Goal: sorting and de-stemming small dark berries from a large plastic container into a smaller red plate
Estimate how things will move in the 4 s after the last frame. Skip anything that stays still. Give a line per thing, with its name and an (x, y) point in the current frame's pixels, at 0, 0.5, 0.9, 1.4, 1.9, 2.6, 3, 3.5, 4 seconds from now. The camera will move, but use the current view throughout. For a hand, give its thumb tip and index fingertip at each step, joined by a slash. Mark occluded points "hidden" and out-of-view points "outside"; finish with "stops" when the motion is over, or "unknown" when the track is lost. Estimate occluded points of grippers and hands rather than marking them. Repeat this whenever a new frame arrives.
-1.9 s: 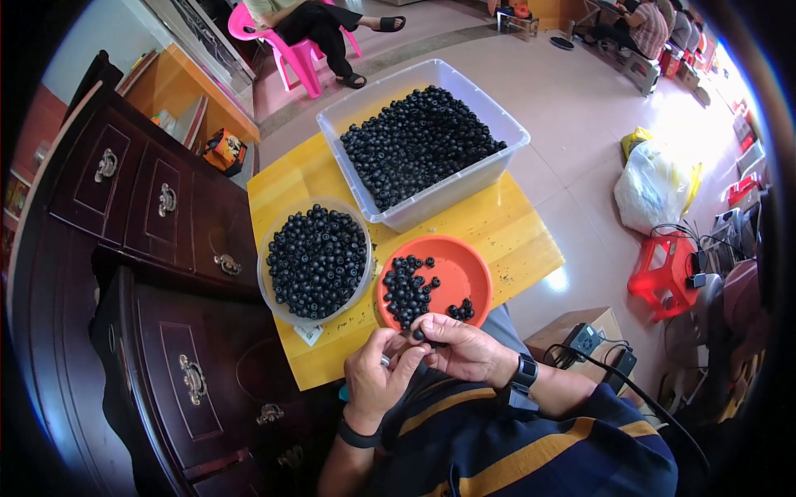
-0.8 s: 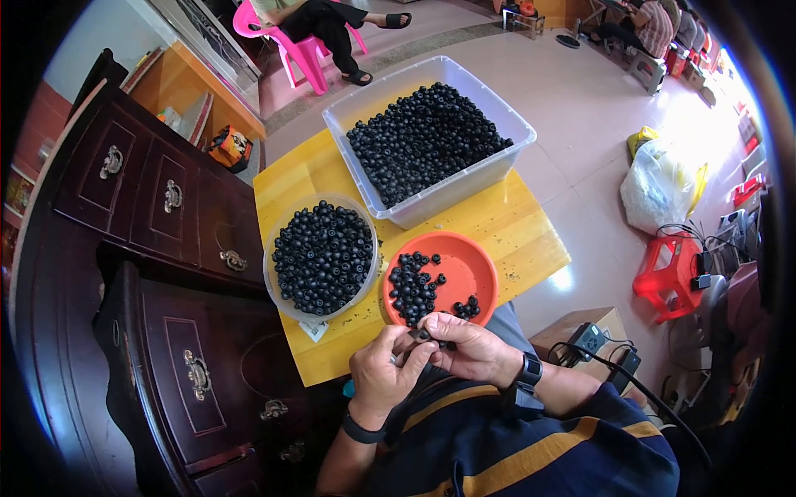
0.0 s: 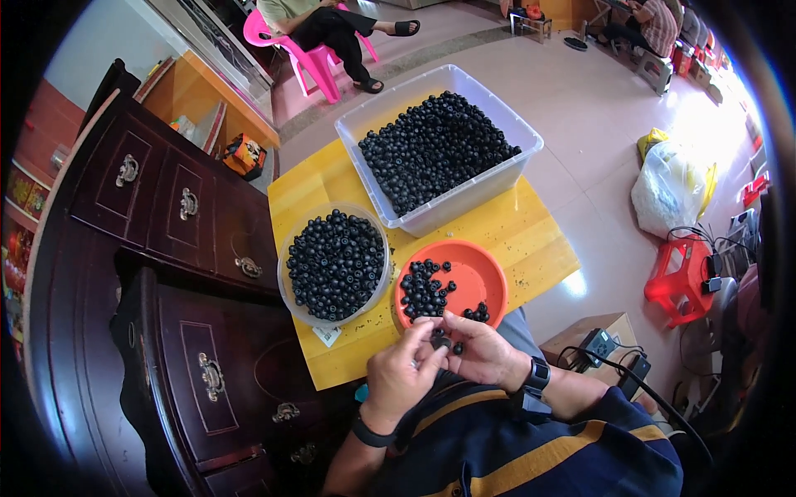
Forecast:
small metal blade: (435, 343) (449, 347) (440, 350) (421, 350) (396, 360) (419, 348) (423, 342) (409, 353) (412, 357)
left hand: (443, 347)/(434, 323) (449, 354)/(438, 343) (442, 351)/(433, 344) (440, 347)/(428, 339) (423, 342)/(419, 333) (442, 351)/(420, 341) (442, 347)/(419, 350) (432, 346)/(419, 345) (432, 350)/(424, 341)
right hand: (449, 313)/(422, 322) (445, 324)/(421, 328) (443, 325)/(422, 327) (439, 334)/(429, 337) (440, 336)/(422, 337) (440, 333)/(436, 339) stops

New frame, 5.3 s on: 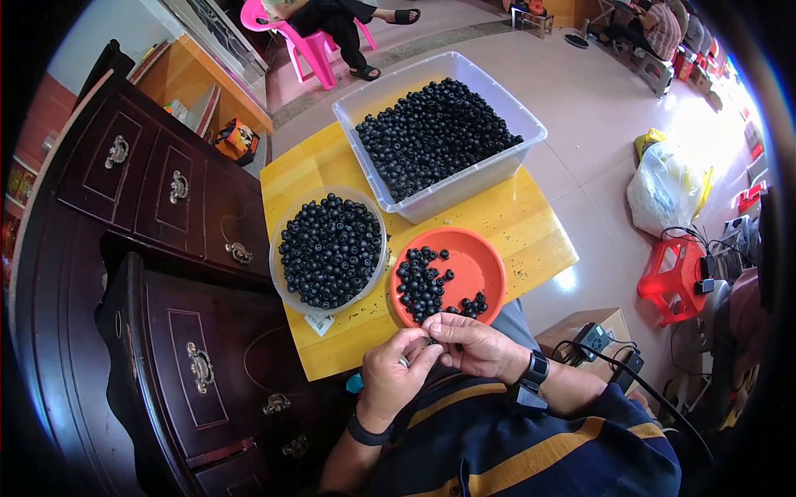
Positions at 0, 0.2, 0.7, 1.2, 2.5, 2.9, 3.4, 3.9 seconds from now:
small metal blade: (415, 350) (414, 352) (401, 350) (397, 348) (420, 335) (425, 333) (425, 334) (410, 346)

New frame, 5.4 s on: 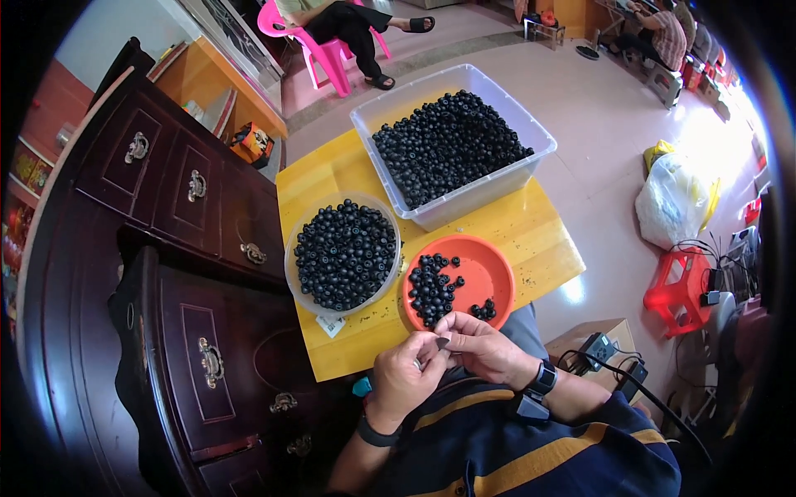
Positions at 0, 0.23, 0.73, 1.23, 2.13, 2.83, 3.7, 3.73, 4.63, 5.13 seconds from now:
small metal blade: (438, 344) (427, 358) (434, 360) (445, 351) (449, 331) (443, 341) (385, 351) (388, 353) (406, 355) (408, 366)
dark berry: hidden hidden hidden (462, 341) (466, 323) (458, 332) hidden hidden hidden hidden
left hand: (445, 347)/(437, 342) (451, 351)/(444, 348) (464, 353)/(456, 351) (473, 351)/(448, 341) (466, 332)/(449, 327) (469, 337)/(460, 329) (397, 350)/(388, 345) (405, 354)/(395, 347) (422, 360)/(417, 357) (422, 373)/(418, 370)
right hand: (449, 332)/(441, 331) (454, 336)/(450, 338) (474, 331)/(463, 338) (469, 325)/(461, 332) (476, 306)/(470, 317) (465, 317)/(462, 328) (449, 341)/(450, 321) (446, 342)/(448, 322) (441, 335)/(453, 323) (434, 322)/(450, 309)

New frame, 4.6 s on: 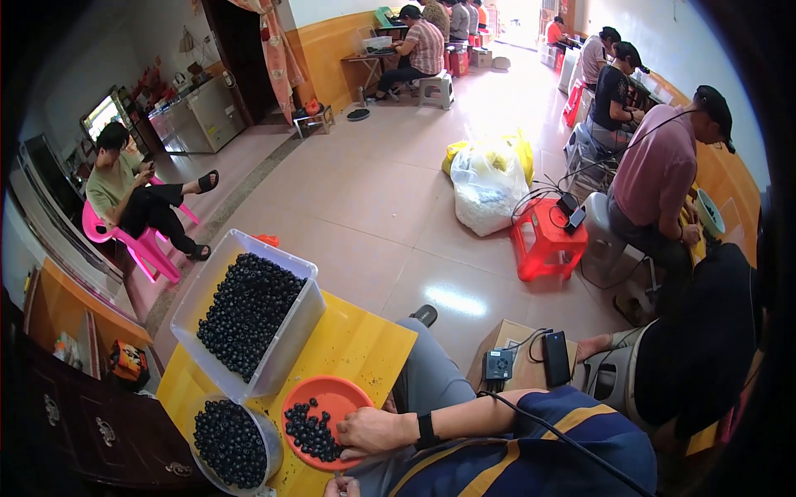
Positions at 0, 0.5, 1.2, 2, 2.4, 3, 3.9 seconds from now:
small metal blade: (340, 483) (348, 490) (369, 489) (370, 480) (348, 486) (359, 486) (348, 480)
handful of dark berries: hidden hidden hidden (361, 422) (374, 442) (393, 469) (386, 457)
left hand: (354, 480)/(350, 479) (362, 488)/(359, 488) (386, 492)/(372, 490) (382, 486)/(368, 479) (358, 477)/(350, 476) (375, 473)/(371, 466) (360, 466)/(352, 455)
right hand: (349, 456)/(353, 441) (337, 450)/(343, 432) (330, 431)/(340, 414) (341, 400)/(331, 413) (349, 429)/(334, 439) (356, 467)/(362, 483) (357, 454)/(362, 457)

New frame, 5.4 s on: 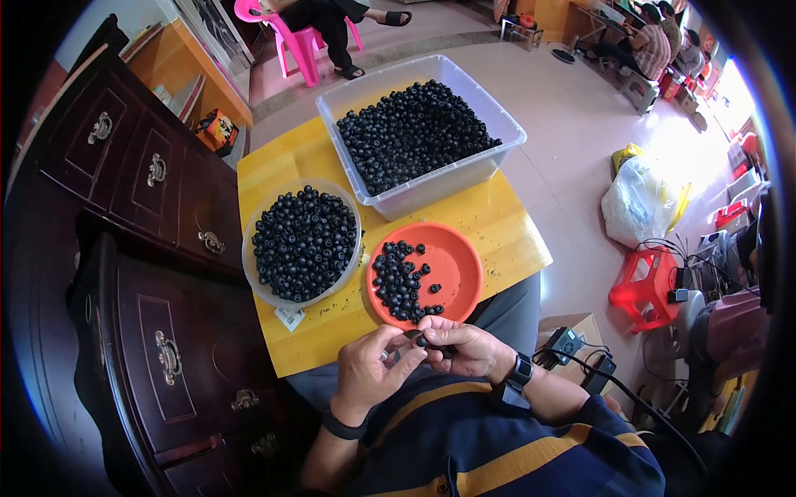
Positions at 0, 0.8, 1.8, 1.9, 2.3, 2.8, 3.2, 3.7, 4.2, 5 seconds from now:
small metal blade: (409, 340) (416, 339) (398, 347) (409, 339) (303, 299) (434, 349) (440, 359) (443, 362) (410, 366) (380, 359)
handful of dark berries: (445, 350) (444, 354) (441, 349) (440, 350) (436, 347) (435, 347) (435, 339) (431, 341) (432, 343) (438, 359)
dark berry: (420, 340) (419, 342) (414, 335) (416, 335) (307, 275) hidden hidden hidden hidden hidden
left hand: (425, 349)/(407, 338) (433, 350)/(411, 337) (420, 343)/(410, 329) (419, 344)/(411, 327) (320, 294)/(298, 274) (429, 356)/(427, 336) (428, 357)/(431, 340) (428, 363)/(435, 347) (418, 362)/(423, 348) (409, 351)/(406, 340)
right hand: (431, 328)/(426, 334) (429, 333)/(424, 333) (426, 323)/(424, 329) (423, 325)/(422, 331) (430, 318)/(415, 325) (427, 320)/(403, 323) (434, 313)/(410, 317) (429, 318)/(407, 323) (429, 320)/(415, 326) (417, 334)/(406, 339)

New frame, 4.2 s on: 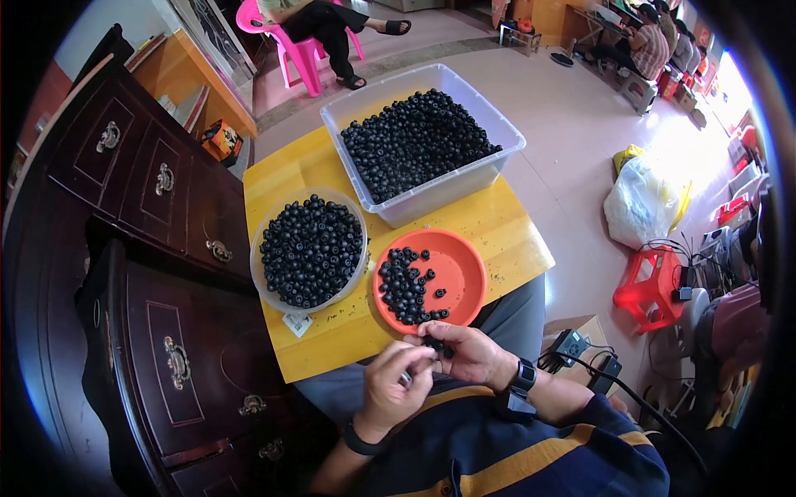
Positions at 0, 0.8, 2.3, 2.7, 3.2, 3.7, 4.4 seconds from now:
small metal blade: (417, 369) (387, 363) (323, 328) (408, 343) (420, 346) (394, 352) (392, 355)
handful of dark berries: (438, 347) (444, 362) (435, 352) (435, 350) (436, 349) (438, 353) (440, 355)
dark berry: hidden (417, 349) (331, 306) hidden hidden hidden hidden
left hand: (425, 365)/(429, 351) (416, 354)/(413, 343) (343, 311)/(328, 295) (414, 349)/(409, 330) (420, 352)/(417, 343) stops
right hand: (435, 324)/(421, 330) (424, 338)/(412, 342) (428, 325)/(407, 333) (436, 314)/(403, 325) (429, 324)/(402, 330) (427, 332)/(412, 336) (427, 335)/(419, 336)

